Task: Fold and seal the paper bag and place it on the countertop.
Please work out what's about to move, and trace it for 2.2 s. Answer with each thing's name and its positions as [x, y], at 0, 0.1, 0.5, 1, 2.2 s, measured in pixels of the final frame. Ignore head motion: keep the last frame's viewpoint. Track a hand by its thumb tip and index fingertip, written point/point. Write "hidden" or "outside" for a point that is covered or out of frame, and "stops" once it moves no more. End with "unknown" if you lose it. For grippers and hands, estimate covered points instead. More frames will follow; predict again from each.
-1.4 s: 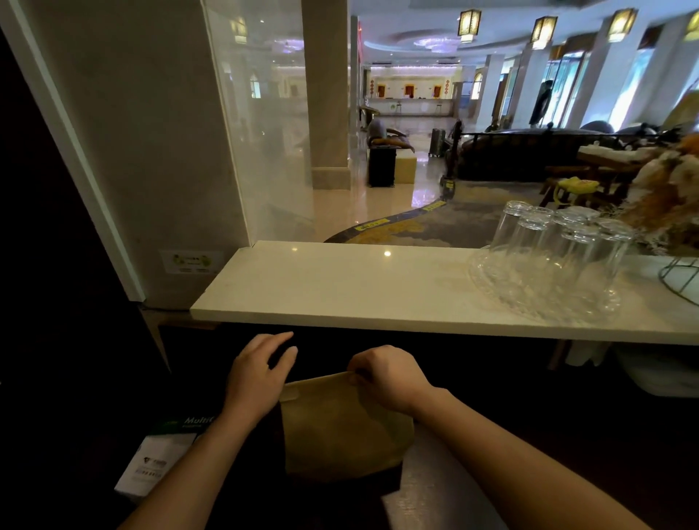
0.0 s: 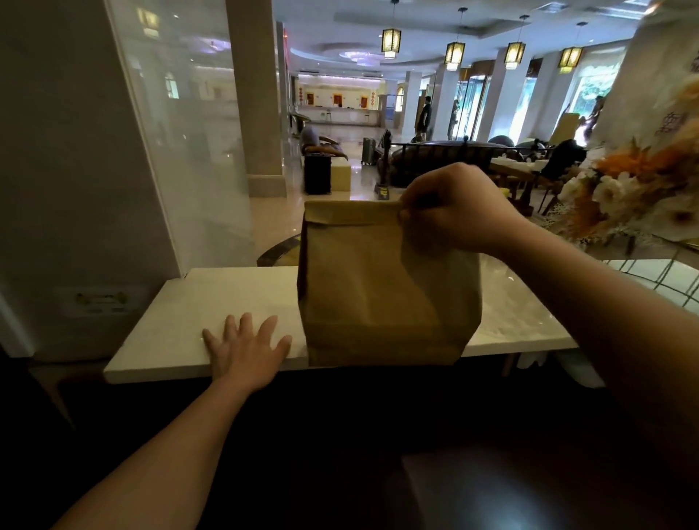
brown paper bag: [389, 286] [386, 276] [374, 265] [368, 268] [367, 267]
right hand: [407, 207]/[397, 201] [403, 202]/[394, 196] [392, 206]/[384, 201] [380, 210]/[373, 205] [375, 215]/[369, 192]

